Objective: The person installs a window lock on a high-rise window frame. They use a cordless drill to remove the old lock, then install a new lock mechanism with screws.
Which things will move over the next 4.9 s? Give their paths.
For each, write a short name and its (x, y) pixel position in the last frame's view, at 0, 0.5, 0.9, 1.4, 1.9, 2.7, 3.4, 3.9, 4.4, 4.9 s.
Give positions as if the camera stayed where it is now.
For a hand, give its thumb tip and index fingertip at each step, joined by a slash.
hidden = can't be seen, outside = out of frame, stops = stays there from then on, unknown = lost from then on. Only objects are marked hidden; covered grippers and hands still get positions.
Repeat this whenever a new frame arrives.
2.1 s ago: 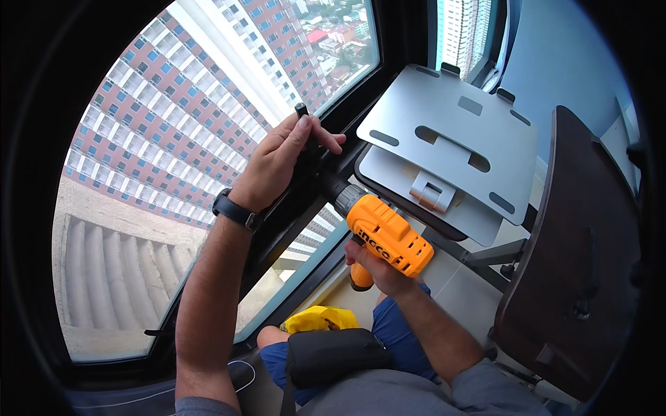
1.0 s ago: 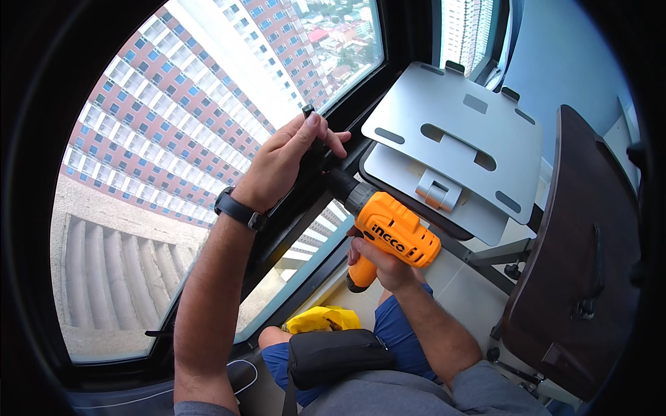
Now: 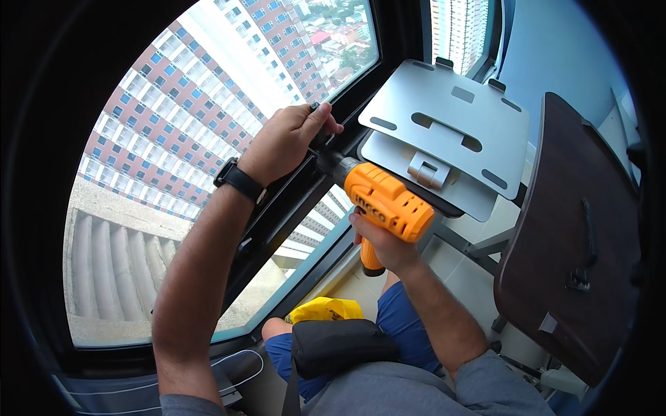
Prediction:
orange cordless drill: (382, 200) (385, 201) (386, 204) (391, 204) (410, 210) (417, 233) (399, 240) (400, 197) (398, 195) (370, 255)
black window lock handle: (321, 127) (321, 126) (321, 126) (323, 126) (323, 131) (326, 129) (317, 131) (310, 132) (301, 128) (307, 131)
left hand: (327, 107)/(332, 131) (329, 108)/(335, 130) (329, 109)/(336, 129) (331, 108)/(337, 129) (295, 141)/(305, 131) (314, 149)/(314, 146) (368, 86)/(351, 51) (315, 126)/(302, 141) (305, 122)/(301, 125) (314, 135)/(314, 129)
right hand: (352, 220)/(351, 208) (351, 219)/(351, 209) (350, 220)/(350, 211) (355, 220)/(354, 206) (378, 227)/(372, 216) (385, 250)/(379, 237) (372, 257)/(370, 242) (368, 215)/(366, 203) (368, 210)/(365, 198) (340, 258)/(342, 251)

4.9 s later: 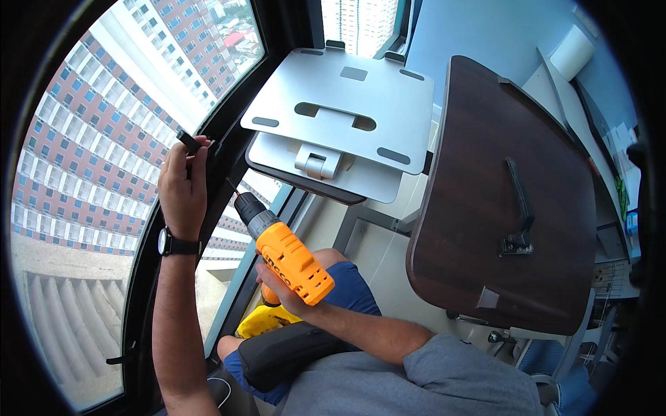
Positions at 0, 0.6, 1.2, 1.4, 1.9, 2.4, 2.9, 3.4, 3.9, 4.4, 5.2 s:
orange cordless drill: (286, 258) (316, 236) (304, 212) (294, 201) (285, 191) (288, 186) (294, 182) (296, 191) (282, 185) (284, 184) (281, 194)
black window lock handle: (196, 147) (220, 126) (205, 127) (209, 123) (213, 118) (207, 127) (200, 133) (198, 132) (210, 126) (202, 128) (203, 126)
left hand: (202, 149)/(202, 143) (218, 135)/(214, 132) (202, 137)/(199, 120) (210, 134)/(210, 116) (208, 127)/(210, 111) (202, 138)/(201, 121) (196, 144)/(192, 119) (195, 144)/(192, 121) (201, 138)/(203, 115) stops
right hand: (256, 267)/(258, 259) (283, 248)/(285, 226) (274, 230)/(273, 207) (264, 223)/(266, 204) (260, 217)/(258, 195) (264, 214)/(262, 190) (268, 203)/(269, 186) (272, 219)/(267, 196) (259, 215)/(253, 204) (260, 216)/(253, 205) (265, 222)/(264, 200)

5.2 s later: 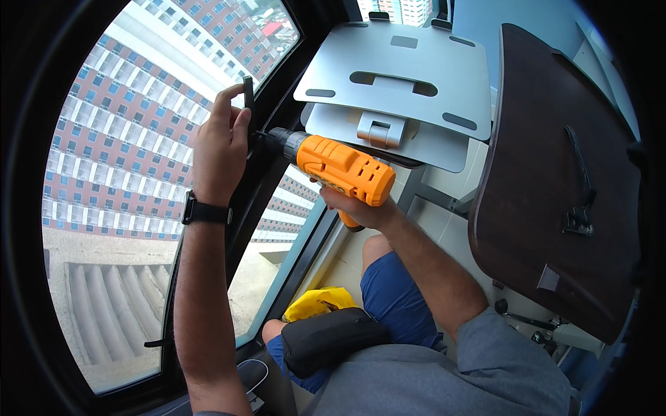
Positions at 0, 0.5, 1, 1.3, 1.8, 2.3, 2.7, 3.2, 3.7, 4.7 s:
orange cordless drill: (337, 170) (370, 256) (418, 232) (444, 254) (384, 269) (358, 205) (340, 176) (343, 168) (338, 165) (337, 169)
dark brown rolling table: (561, 185) (561, 185) (582, 189) (590, 204) (579, 191) stops
left hand: (244, 113)/(243, 90) (240, 117)/(239, 92) (244, 115)/(243, 96) (243, 113)/(243, 94) (246, 113)/(245, 98) (250, 109)/(247, 93) (238, 120)/(232, 105) (241, 119)/(237, 100) (243, 114)/(243, 106) (243, 116)/(240, 107)
right hand: (321, 199)/(319, 176) (351, 241)/(358, 222) (384, 201)/(456, 151) (421, 205)/(490, 181) (374, 249)/(363, 241) (331, 226)/(329, 208) (317, 200)/(316, 182) (319, 201)/(314, 177) (314, 198)/(306, 172) (310, 204)/(303, 176)

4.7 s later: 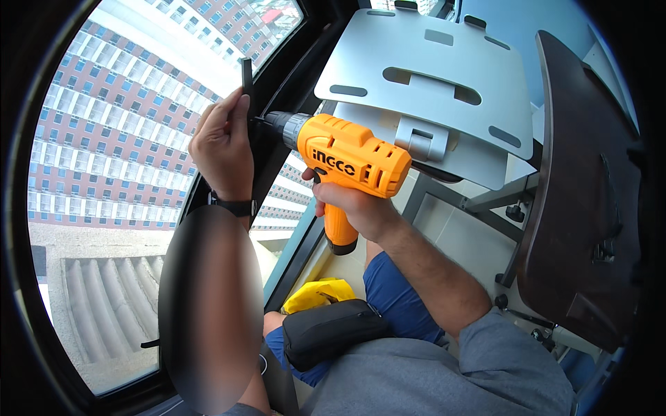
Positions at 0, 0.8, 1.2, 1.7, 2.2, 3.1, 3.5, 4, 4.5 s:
orange cordless drill: (346, 157) (347, 163) (359, 153) (362, 155) (355, 153) (360, 157) (356, 153) (359, 151) (365, 154)
black window lock handle: (249, 86) (266, 99) (265, 106) (281, 105) (270, 113) (271, 120) stops
left hand: (243, 98)/(240, 89) (258, 112)/(238, 92) (266, 139)/(218, 97) (273, 125)/(266, 120) (268, 127)/(264, 123) stops
right hand: (316, 194)/(308, 164) (315, 189)/(313, 175) (330, 184)/(326, 169) (333, 182)/(327, 167) (328, 183)/(326, 170) (332, 188)/(329, 174) (329, 183)/(326, 166) (333, 182)/(327, 164) (336, 186)/(330, 169)

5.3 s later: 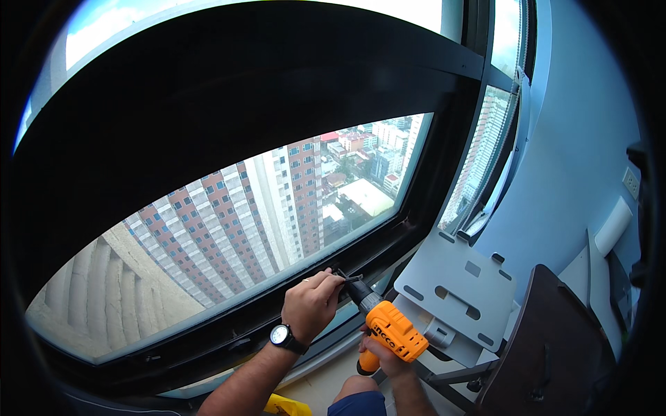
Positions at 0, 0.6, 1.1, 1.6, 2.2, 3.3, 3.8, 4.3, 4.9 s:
orange cordless drill: (389, 328) (391, 327) (391, 328) (392, 330) (392, 332) outside (410, 415) outside outside
black window lock handle: (347, 280) (346, 279) (346, 280) (346, 281) (347, 282) (329, 367) (298, 369) (249, 324) (242, 328)
left hand: (338, 285)/(340, 281) (338, 285)/(340, 281) (339, 285)/(341, 281) (339, 288)/(340, 283) (340, 288)/(341, 284) (333, 376)/(330, 367) (299, 374)/(301, 366) (250, 338)/(250, 324) (251, 343)/(248, 328)
right hand: (364, 341)/(365, 323) (365, 340)/(367, 324) (365, 342)/(368, 325) (367, 343)/(369, 327) (365, 343)/(368, 326) outside outside outside (400, 383)/(413, 370)

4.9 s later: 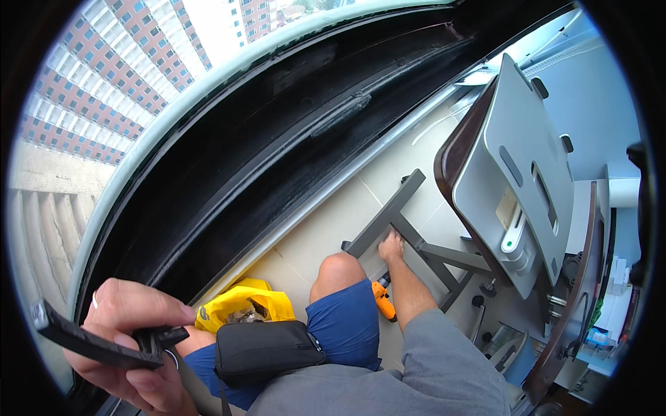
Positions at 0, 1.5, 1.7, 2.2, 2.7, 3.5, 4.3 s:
black window lock handle: (112, 347) (140, 281) (152, 265) (90, 337) (195, 377) (265, 354) (260, 341)
small silver screw: hidden hidden hidden (242, 248) (300, 223) hidden (281, 345)
left hand: (147, 392)/(127, 321) (148, 319)/(140, 274) (155, 297)/(150, 267) (104, 359)/(103, 337) (180, 374)/(192, 368) (258, 361)/(267, 346) (257, 345)/(260, 338)
right hand: (382, 244)/(395, 228) (372, 254)/(375, 245) (381, 254)/(382, 242) (271, 237)/(249, 245) (267, 201)/(249, 198) (294, 367)/(281, 368) (291, 350)/(285, 343)

